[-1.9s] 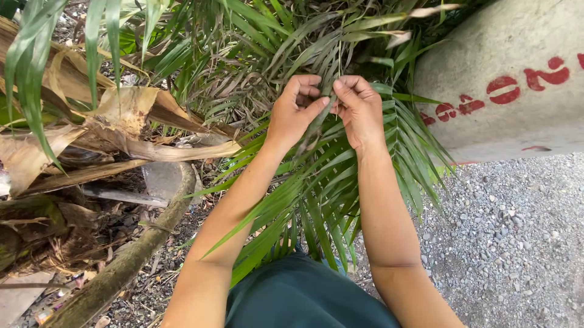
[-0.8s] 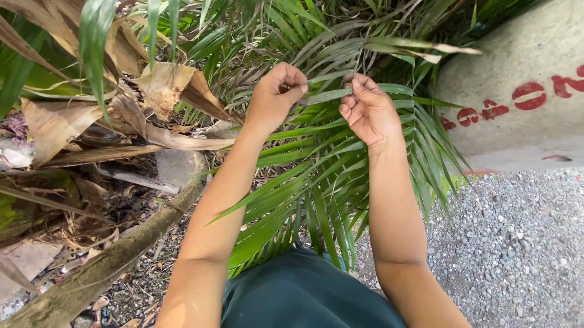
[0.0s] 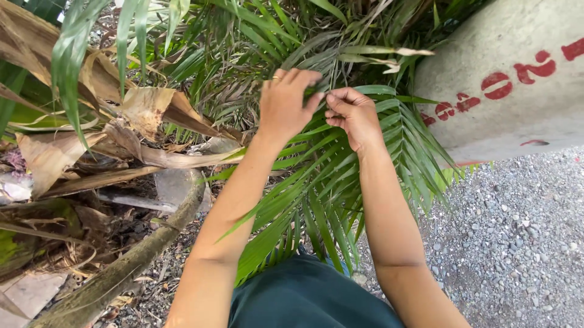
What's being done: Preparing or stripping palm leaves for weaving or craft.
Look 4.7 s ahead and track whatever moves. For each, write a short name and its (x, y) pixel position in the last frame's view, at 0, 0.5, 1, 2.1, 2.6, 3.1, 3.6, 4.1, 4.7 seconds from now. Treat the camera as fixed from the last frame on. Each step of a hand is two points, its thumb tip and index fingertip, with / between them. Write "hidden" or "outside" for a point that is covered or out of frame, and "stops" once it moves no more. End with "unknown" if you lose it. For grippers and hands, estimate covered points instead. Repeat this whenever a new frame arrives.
wilted gray-green palm frond: (336, 62) (345, 63) (345, 49) (345, 49) (343, 41) (356, 30) (349, 38) (348, 37) (343, 42)
left hand: (319, 96)/(317, 79) (337, 100)/(333, 95) (330, 64)/(325, 61) (330, 86)/(324, 83) (329, 75)/(329, 74) (342, 65)/(335, 64) (341, 75)/(333, 69) (338, 66)/(329, 70) (339, 67)/(329, 75)
right hand: (330, 96)/(328, 97) (343, 91)/(342, 93) (344, 74)/(342, 76) (337, 81)/(334, 86) (339, 76)/(335, 69) (349, 68)/(350, 71) (341, 79)/(339, 76) (338, 81)/(337, 81) (340, 81)/(335, 79)

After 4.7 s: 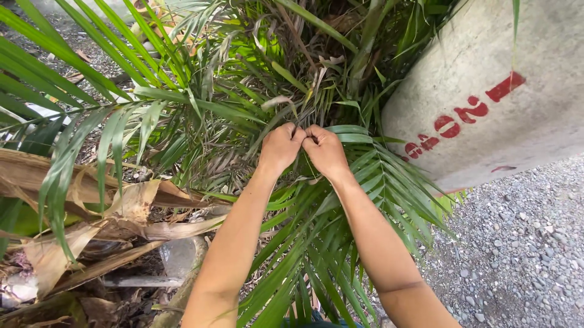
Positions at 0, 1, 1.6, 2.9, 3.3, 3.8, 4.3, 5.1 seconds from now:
wilted gray-green palm frond: (299, 108) (327, 99) (317, 98) (307, 113) (307, 113) (307, 113) (307, 113) (304, 125)
gray-green palm leaflets: hidden (322, 130) (330, 118) (374, 171) (501, 229) hidden hidden hidden
left hand: (301, 128)/(296, 135) (327, 130)/(324, 119) (312, 126)/(312, 118) (360, 176)/(357, 161) (486, 223)/(496, 215) (479, 203)/(481, 198) (285, 159)/(299, 149) (287, 165)/(283, 157)
right hand: (305, 140)/(302, 139) (331, 129)/(332, 127) (324, 127)/(320, 126) (417, 160)/(418, 152) (537, 236)/(540, 230) (544, 231)/(554, 221) (350, 164)/(345, 160) (294, 147)/(301, 152)

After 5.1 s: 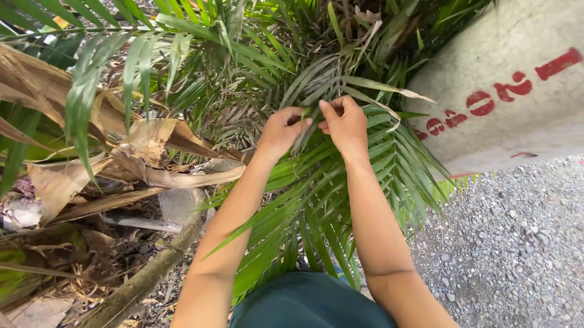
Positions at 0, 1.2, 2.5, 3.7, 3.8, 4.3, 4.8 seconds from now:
wilted gray-green palm frond: (336, 80) (339, 86) (346, 92) (362, 62) (362, 48) (360, 51) (321, 65)
left hand: (309, 121)/(305, 113) (339, 105)/(331, 116) (337, 117)/(337, 104) (367, 100)/(362, 97) (362, 61)/(355, 61) (351, 72)/(346, 65) (264, 92)/(261, 75)
right hand: (322, 102)/(328, 110) (340, 114)/(335, 115) (346, 118)/(346, 118) (399, 28)/(387, 30) (380, 40)/(372, 44) (373, 44)/(370, 46) (294, 75)/(295, 71)

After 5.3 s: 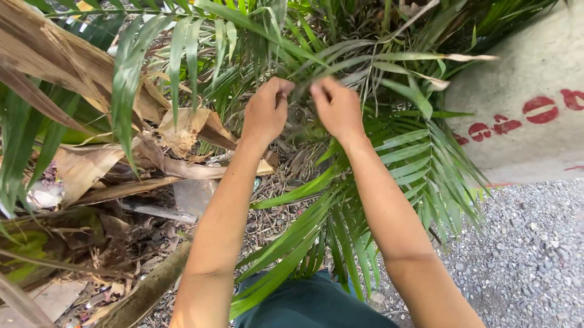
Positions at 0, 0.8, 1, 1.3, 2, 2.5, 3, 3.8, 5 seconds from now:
dried brown palm frond: hidden (289, 104) (289, 104) (298, 111) (332, 108) (335, 100) (325, 107) (340, 104) (331, 112)
left hand: (284, 96)/(289, 87) (280, 114)/(275, 101) (272, 113)/(267, 102) (285, 114)/(285, 105) (327, 107)/(329, 100) (329, 101)/(328, 101) (319, 101)/(319, 104) (331, 99)/(332, 101) (327, 111)/(324, 101)
right hand: (314, 87)/(316, 87) (309, 106)/(315, 97) (305, 114)/(304, 104) (316, 115)/(313, 102) (347, 107)/(345, 96) (342, 101)/(343, 100) (326, 105)/(330, 102) (351, 97)/(348, 96) (332, 119)/(334, 116)

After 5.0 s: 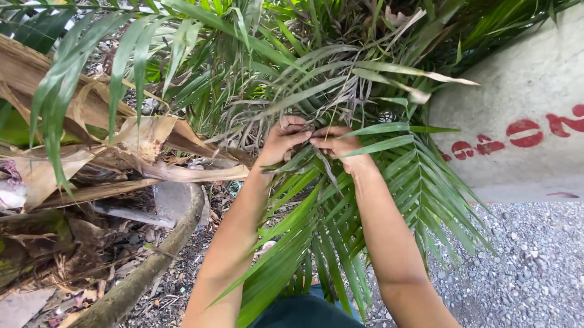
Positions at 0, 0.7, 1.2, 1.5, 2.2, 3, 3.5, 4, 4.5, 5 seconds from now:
dried brown palm frond: (310, 135) (307, 134) (311, 120) (283, 105) (284, 106) (296, 110) (299, 137) (263, 116) stops
left hand: (307, 133)/(304, 122) (306, 123)/(310, 124) (307, 113)/(304, 119) (300, 106)/(304, 107) (282, 107)/(283, 86) (282, 106)/(282, 98) (301, 145)/(300, 137) (251, 103)/(243, 93) (244, 109)/(238, 101) (252, 107)/(240, 88)
right hand: (312, 141)/(314, 138) (313, 132)/(310, 129) (329, 115)/(320, 112) (327, 75)/(321, 51) (303, 116)/(305, 105) (318, 107)/(318, 112) (310, 145)/(312, 137) (297, 142)/(298, 125) (294, 163)/(283, 159) (301, 133)/(295, 125)

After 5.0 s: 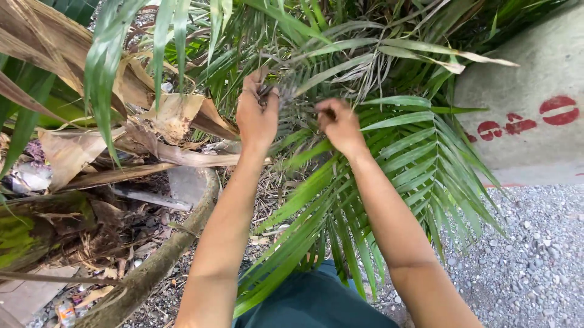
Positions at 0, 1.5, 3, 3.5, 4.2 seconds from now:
dried brown palm frond: (281, 98) (327, 123) (316, 116) hidden hidden
small dried leaflet piece: hidden hidden (314, 96) (254, 103) (189, 102)
left hand: (272, 90)/(260, 69) (330, 112)/(330, 113) (314, 111)/(311, 106) (248, 97)/(249, 95) (179, 119)/(157, 110)
right hand: (319, 119)/(313, 111) (335, 110)/(333, 109) (323, 101)/(324, 93) (253, 87)/(260, 89) (201, 87)/(205, 103)

